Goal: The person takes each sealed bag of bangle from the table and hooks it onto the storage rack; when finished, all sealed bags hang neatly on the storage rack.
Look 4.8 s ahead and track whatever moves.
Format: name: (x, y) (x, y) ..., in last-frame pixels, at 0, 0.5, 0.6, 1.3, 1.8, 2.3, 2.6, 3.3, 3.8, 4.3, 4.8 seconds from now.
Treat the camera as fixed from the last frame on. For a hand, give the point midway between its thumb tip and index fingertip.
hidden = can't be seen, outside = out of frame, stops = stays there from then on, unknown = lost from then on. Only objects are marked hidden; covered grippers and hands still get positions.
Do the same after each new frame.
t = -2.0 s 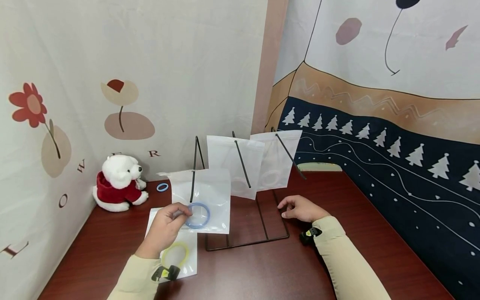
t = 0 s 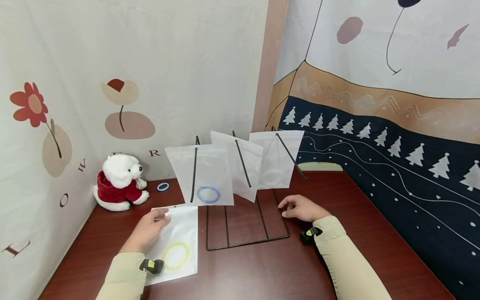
left hand: (162, 214) (158, 222) (157, 223) (157, 224) (158, 225) (149, 220) (147, 216) (145, 209) (147, 211) (142, 213) (131, 215)

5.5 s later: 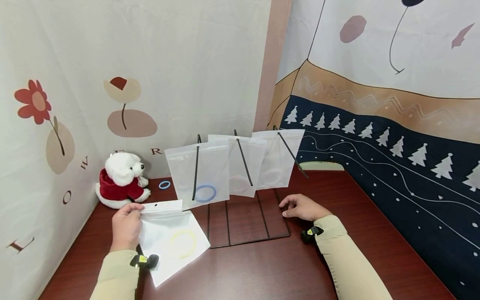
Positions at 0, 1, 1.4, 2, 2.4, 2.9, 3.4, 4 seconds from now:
sealed bag with yellow bangle: (171, 239) (182, 237) (188, 232) (194, 232) (197, 232) (199, 232) (200, 230) (207, 214)
left hand: (133, 211) (148, 202) (158, 199) (164, 208) (163, 209) (165, 206) (165, 204) (171, 201)

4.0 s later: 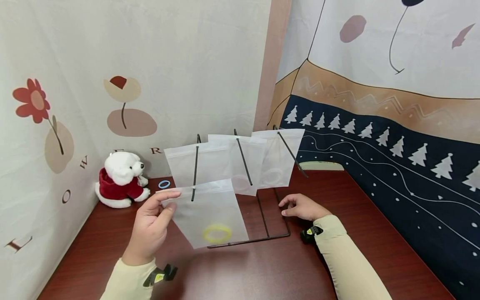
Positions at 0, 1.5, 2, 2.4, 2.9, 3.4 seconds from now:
sealed bag with yellow bangle: (207, 214) (209, 215) (204, 205) (200, 196) (197, 184) hidden
left hand: (170, 200) (191, 226) (189, 217) (183, 208) (178, 200) unknown

